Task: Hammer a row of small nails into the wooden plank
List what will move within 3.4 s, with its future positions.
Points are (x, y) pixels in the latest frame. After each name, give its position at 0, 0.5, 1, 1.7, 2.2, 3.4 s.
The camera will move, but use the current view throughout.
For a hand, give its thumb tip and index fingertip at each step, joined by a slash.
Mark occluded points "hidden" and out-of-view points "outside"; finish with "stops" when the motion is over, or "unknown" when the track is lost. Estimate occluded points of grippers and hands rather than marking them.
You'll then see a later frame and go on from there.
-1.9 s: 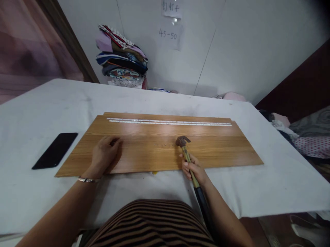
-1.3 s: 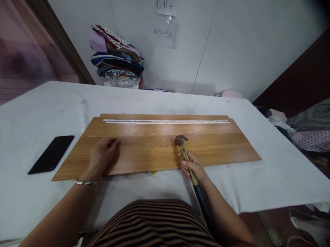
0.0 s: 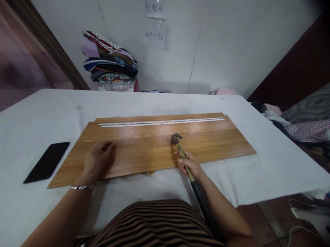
left hand: (112, 145)/(112, 144) (113, 145)/(113, 145) (109, 145)/(109, 144) (105, 147)/(109, 151) (110, 143)/(111, 147) unknown
right hand: (178, 160)/(176, 154) (179, 160)/(176, 155) (181, 161)/(178, 155) (179, 160)/(176, 155) (183, 158)/(180, 152) (186, 156)/(183, 149)

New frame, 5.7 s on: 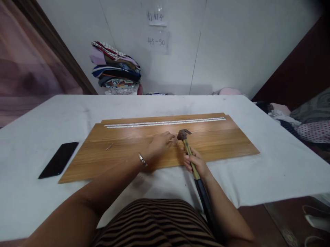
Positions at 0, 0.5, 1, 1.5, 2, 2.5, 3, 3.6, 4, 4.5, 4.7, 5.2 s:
left hand: (168, 139)/(172, 139) (142, 142)/(142, 143) (139, 141)/(139, 140) stops

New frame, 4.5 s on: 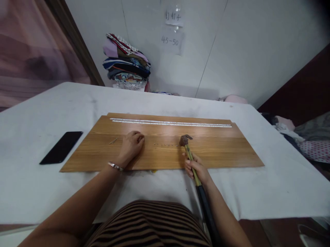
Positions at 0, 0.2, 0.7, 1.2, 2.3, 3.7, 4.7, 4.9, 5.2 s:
left hand: (143, 138)/(144, 138) (143, 138)/(144, 138) (143, 138)/(144, 138) (147, 139)/(148, 138) (166, 142)/(166, 144) (148, 142)/(149, 142) stops

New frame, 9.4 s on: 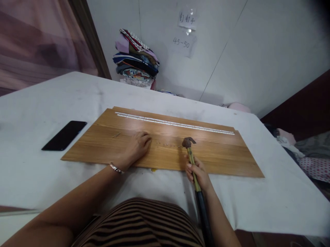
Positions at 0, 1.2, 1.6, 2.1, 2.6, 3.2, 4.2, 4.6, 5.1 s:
left hand: (151, 140)/(152, 141) (151, 148)/(150, 152) stops

